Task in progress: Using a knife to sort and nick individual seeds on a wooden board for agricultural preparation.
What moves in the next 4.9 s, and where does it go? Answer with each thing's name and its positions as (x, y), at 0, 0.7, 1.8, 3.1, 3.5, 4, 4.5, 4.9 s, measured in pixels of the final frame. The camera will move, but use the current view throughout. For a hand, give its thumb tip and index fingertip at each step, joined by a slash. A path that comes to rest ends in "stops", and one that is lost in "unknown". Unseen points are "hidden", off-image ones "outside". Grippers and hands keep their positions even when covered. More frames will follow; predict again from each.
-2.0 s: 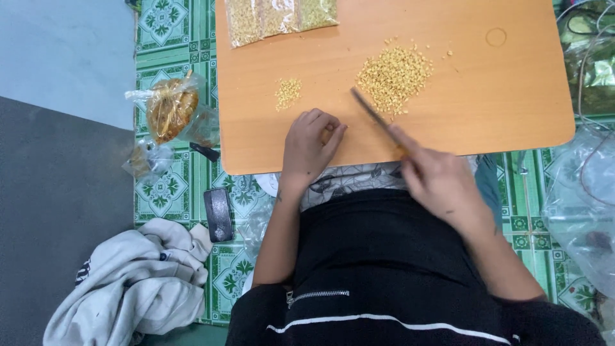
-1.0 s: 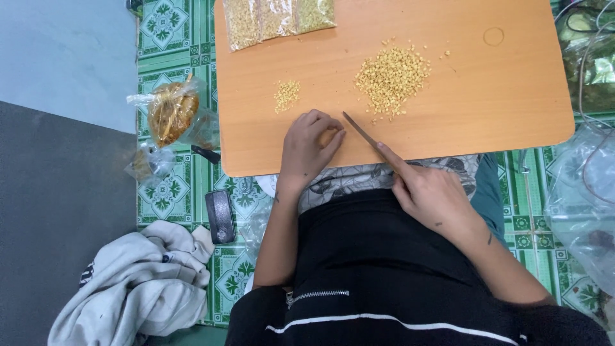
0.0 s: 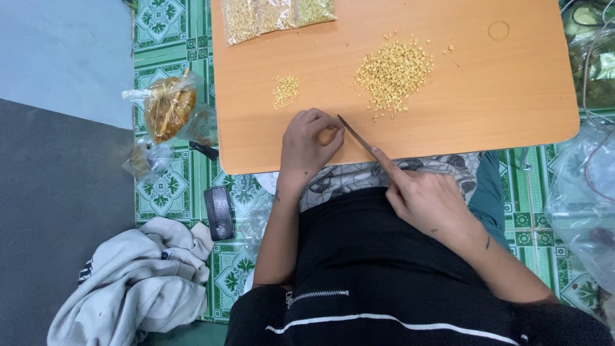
knife with yellow handle: (378, 157) (375, 156) (371, 154) (371, 152) stops
left hand: (339, 131)/(341, 130) (342, 132)/(341, 131) (334, 130)/(334, 129) (334, 129)/(335, 128) (335, 128)/(335, 128) (334, 128)/(335, 127) (334, 127)/(336, 127) (330, 126)/(331, 112)
right hand: (396, 186)/(378, 147) (390, 188)/(375, 149) (389, 184)/(372, 145) (389, 183)/(372, 145) (388, 182)/(372, 147) (384, 183)/(368, 145) (388, 181)/(373, 144) (384, 177)/(368, 144)

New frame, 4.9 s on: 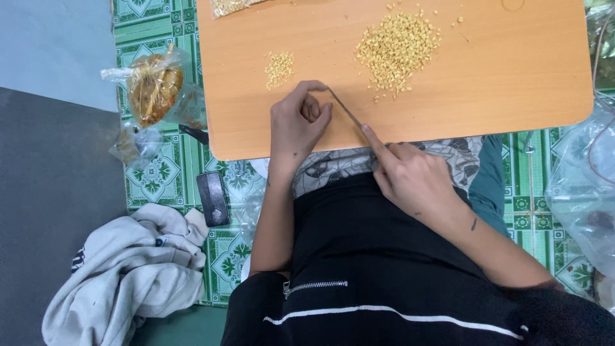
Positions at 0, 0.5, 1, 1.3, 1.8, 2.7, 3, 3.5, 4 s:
knife with yellow handle: (366, 133) (364, 133) (364, 133) (364, 132) (366, 132) (360, 131) (366, 129) (370, 128) (406, 101)
small yellow seed: hidden hidden hidden hidden hidden (329, 99) (309, 89) hidden hidden
left hand: (325, 106)/(326, 90) (322, 104)/(326, 85) (324, 105)/(327, 84) (323, 104)/(326, 85) (323, 104)/(326, 84) (334, 107)/(334, 95) (315, 95)/(321, 94) (289, 76)/(292, 94) (274, 70)/(274, 75)
right hand: (384, 161)/(367, 125) (381, 161)/(364, 127) (380, 164)/(365, 130) (382, 161)/(365, 129) (383, 160)/(365, 129) (381, 156)/(364, 124) (384, 155)/(369, 121) (388, 154)/(374, 122) (430, 138)/(422, 96)

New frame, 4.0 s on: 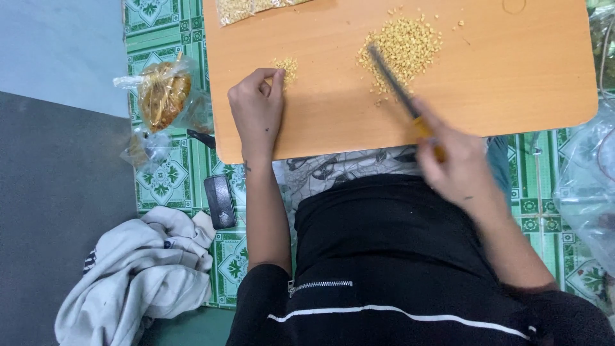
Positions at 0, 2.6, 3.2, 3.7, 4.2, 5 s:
knife with yellow handle: (407, 103) (472, 65) stops
left hand: (278, 73)/(278, 78) (339, 115)/(347, 110) (346, 113)/(345, 106) (340, 110)/(324, 121) (347, 113)/(336, 127) (423, 180)/(420, 184)

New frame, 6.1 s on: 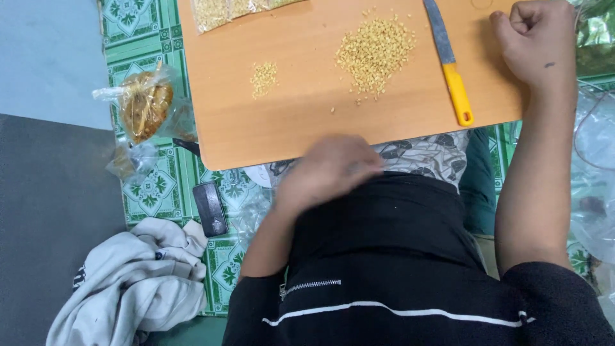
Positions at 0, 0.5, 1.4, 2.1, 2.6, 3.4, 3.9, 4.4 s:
knife with yellow handle: (448, 62) (448, 62) (436, 67) (406, 112) (364, 141) (359, 142) stops
left hand: (369, 173)/(373, 165) (389, 207)/(391, 207) (329, 116)/(324, 108) (321, 121)/(320, 116) (323, 120)/(322, 115) stops
right hand: (501, 16)/(522, 46) (501, 14)/(521, 43) (433, 96)/(450, 51) (411, 128)/(412, 75) (372, 159)/(366, 116) (369, 162)/(356, 123) stops

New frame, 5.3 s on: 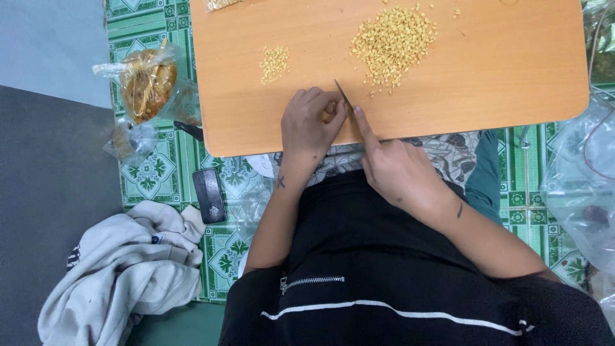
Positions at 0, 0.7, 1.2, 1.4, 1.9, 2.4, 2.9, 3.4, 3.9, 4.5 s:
knife with yellow handle: (364, 129) (376, 136) (371, 136) stops
right hand: (371, 153)/(362, 112) (386, 161)/(378, 116) (381, 160)/(370, 119) (381, 162)/(370, 119) (377, 160)/(368, 115) (381, 166)/(372, 120) (380, 164)/(369, 116) (381, 169)/(370, 121) (382, 168)/(373, 119) (378, 167)/(368, 117)

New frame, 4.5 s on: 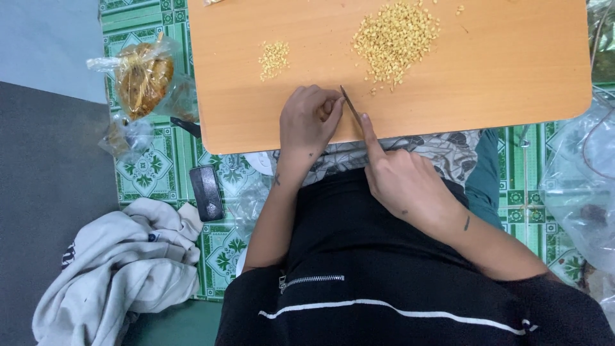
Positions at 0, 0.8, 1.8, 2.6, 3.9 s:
knife with yellow handle: (370, 134) (363, 128) (373, 126) (441, 93) (539, 30)
left hand: (339, 99)/(340, 103) (340, 99)/(340, 103) (326, 97)/(327, 93) (341, 104)/(339, 89) (364, 65)/(369, 54)
right hand: (378, 165)/(368, 115) (370, 158)/(364, 111) (383, 147)/(364, 120) (458, 129)/(446, 88) (545, 46)/(562, 2)

